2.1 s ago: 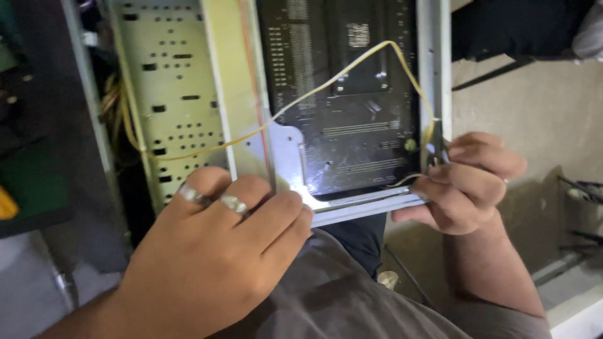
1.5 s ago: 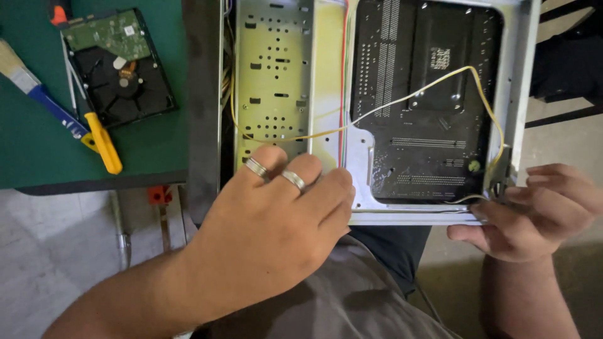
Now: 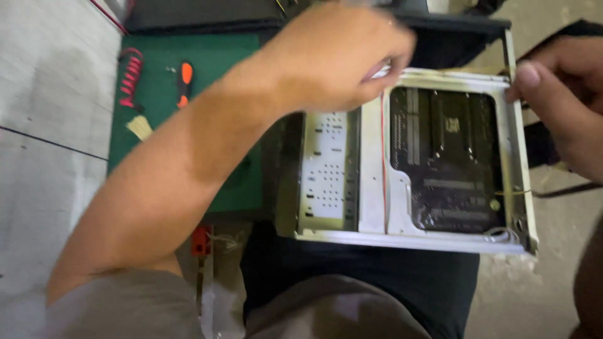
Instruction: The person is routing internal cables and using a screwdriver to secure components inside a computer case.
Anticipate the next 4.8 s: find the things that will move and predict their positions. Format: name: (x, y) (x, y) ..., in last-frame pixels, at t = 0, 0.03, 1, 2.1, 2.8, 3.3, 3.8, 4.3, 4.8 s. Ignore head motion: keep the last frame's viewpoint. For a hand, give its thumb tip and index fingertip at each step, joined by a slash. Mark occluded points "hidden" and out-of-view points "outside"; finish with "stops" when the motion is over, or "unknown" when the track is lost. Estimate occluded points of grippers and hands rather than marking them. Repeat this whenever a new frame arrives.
thin yellow cable: (452, 73) (451, 76) (470, 82) (475, 82) (496, 83) (487, 75) (479, 95) (484, 88) (480, 84)
left hand: (389, 76)/(386, 83) (374, 78)/(374, 85) (361, 73)/(373, 88) (399, 81)/(390, 85) (404, 87)/(394, 85) (410, 86)/(391, 85) (437, 92)/(431, 95) (456, 85)/(442, 88) (454, 67)/(450, 72)
right hand: (510, 70)/(507, 98) (513, 71)/(510, 98) (492, 86)/(497, 87) (497, 88)/(507, 88) (523, 96)/(532, 95) (519, 91)/(530, 98) (517, 97)/(539, 111) (508, 87)/(530, 95) (500, 96)/(509, 92)

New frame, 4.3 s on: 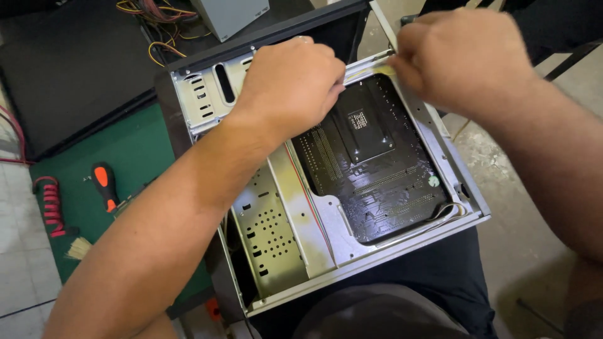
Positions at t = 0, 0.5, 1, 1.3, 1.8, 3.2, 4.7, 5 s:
thin yellow cable: (371, 67) (362, 67) (355, 73) (355, 61) (360, 67) (356, 74) (348, 79) (352, 78)
left hand: (337, 83)/(327, 89) (322, 69)/(323, 74) (265, 102)/(274, 111) (252, 115)/(254, 118) (251, 104)/(248, 112) (272, 103)/(268, 108) (274, 109)/(274, 108) (307, 112)/(321, 85)
right hand: (389, 60)/(415, 56) (386, 71)/(395, 62) (390, 65)/(396, 65) (390, 50)/(397, 55) (398, 51)/(407, 55) (384, 67)/(388, 58) (400, 67)/(379, 60) (405, 59)/(373, 55)

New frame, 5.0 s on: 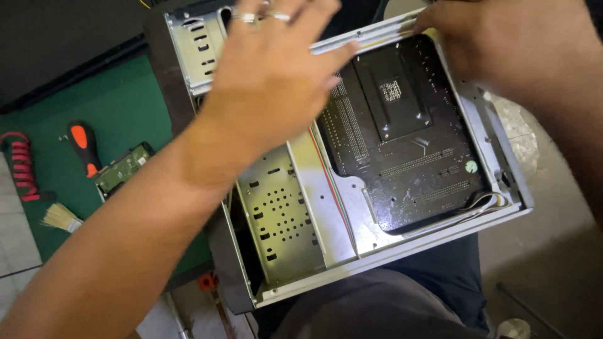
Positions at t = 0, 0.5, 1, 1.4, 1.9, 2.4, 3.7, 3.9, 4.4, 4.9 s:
thin yellow cable: (391, 39) (410, 33) (432, 24) (447, 38) (451, 44) (456, 49) (462, 73) (463, 73) (465, 65) (460, 77)
left hand: (334, 78)/(356, 44) (382, 49)/(390, 42) (411, 32)/(408, 30) (420, 39)/(422, 40) (422, 33)/(411, 48) (425, 35)/(429, 37) (410, 36)/(399, 48) (406, 38)/(395, 48) (335, 47)/(329, 53) (347, 77)/(342, 81)
right hand: (454, 19)/(416, 12) (459, 26)/(423, 22) (476, 44)/(435, 27) (486, 62)/(456, 45) (490, 62)/(461, 58) (507, 99)/(481, 80) (531, 166)/(496, 150) (528, 166)/(496, 152) (543, 160)/(519, 140) (538, 153)/(517, 149)

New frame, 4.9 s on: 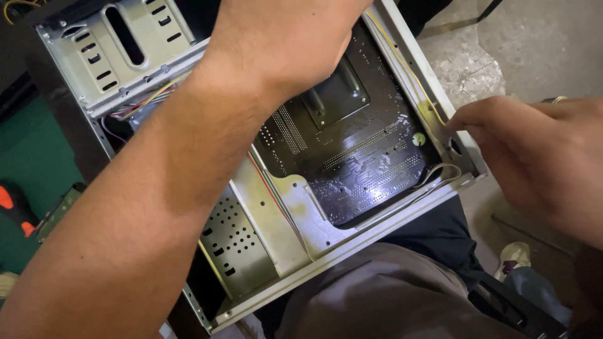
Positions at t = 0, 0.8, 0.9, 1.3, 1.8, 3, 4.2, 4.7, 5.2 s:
thin yellow cable: (394, 49) (395, 54) (396, 55) (392, 58) (389, 47) (388, 49) (431, 108) (441, 119) (443, 138)
left hand: (285, 64)/(280, 70) (292, 86)/(288, 90) (292, 87)/(289, 92) (297, 87)/(293, 90) (292, 86)/(288, 88) (346, 58)/(343, 59) (375, 71)/(378, 88) (384, 83)/(387, 100) (394, 101)/(392, 113)
right hand: (479, 126)/(457, 126) (467, 135)/(451, 132) (473, 134)/(455, 129) (477, 133)/(456, 128) (468, 137)/(447, 132) (460, 143)/(448, 133) (476, 157)/(488, 142) (510, 187)/(491, 163) (467, 173)/(484, 168)

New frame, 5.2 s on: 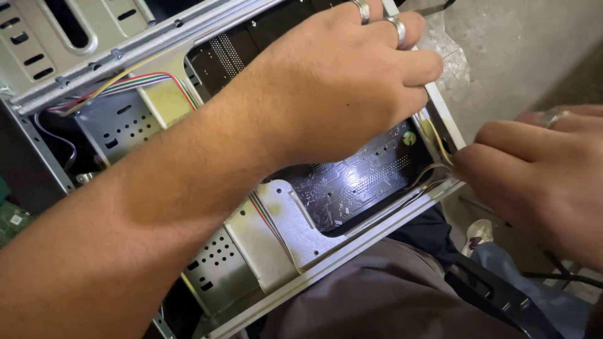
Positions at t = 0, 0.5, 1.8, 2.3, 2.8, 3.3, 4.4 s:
thin yellow cable: (433, 132) (436, 140) (366, 22) (363, 23) (363, 23) (354, 8) (351, 3)
left hand: (385, 90)/(382, 104) (384, 108)/(386, 124) (379, 121)/(409, 137) (388, 124)/(401, 138) (395, 122)/(410, 134) (401, 120)/(391, 133) (417, 127)/(405, 146)
right hand: (456, 168)/(472, 162) (468, 166)/(454, 154) (453, 155)/(449, 156) (447, 166)/(445, 160) (464, 152)/(432, 156) (478, 168)/(438, 150) (452, 208)/(459, 211)

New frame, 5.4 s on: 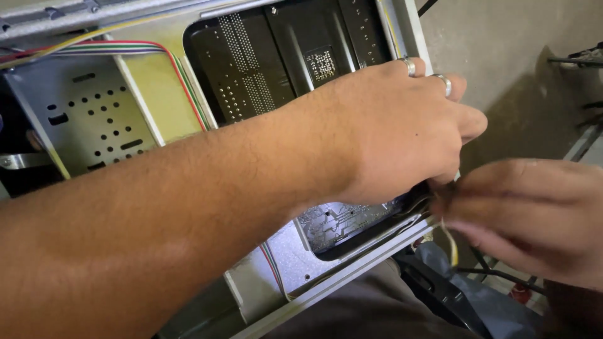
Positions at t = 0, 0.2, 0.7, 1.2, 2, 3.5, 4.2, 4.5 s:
thin yellow cable: (390, 28) (390, 28) (383, 31) (387, 34) (381, 38) (398, 2) (404, 4) (402, 13)
left hand: (408, 154)/(415, 196) (409, 156)/(405, 191) (418, 160)/(401, 179) (426, 166)/(410, 177) (418, 177)/(412, 176) (421, 179)/(427, 161) (449, 185)/(426, 185) (433, 214)/(412, 207)
right hand: (448, 220)/(436, 202) (458, 215)/(442, 208) (453, 224)/(420, 198) (470, 240)/(444, 195) (439, 234)/(419, 216) (467, 199)/(442, 195) (514, 172)/(485, 176) (506, 178)/(476, 163)

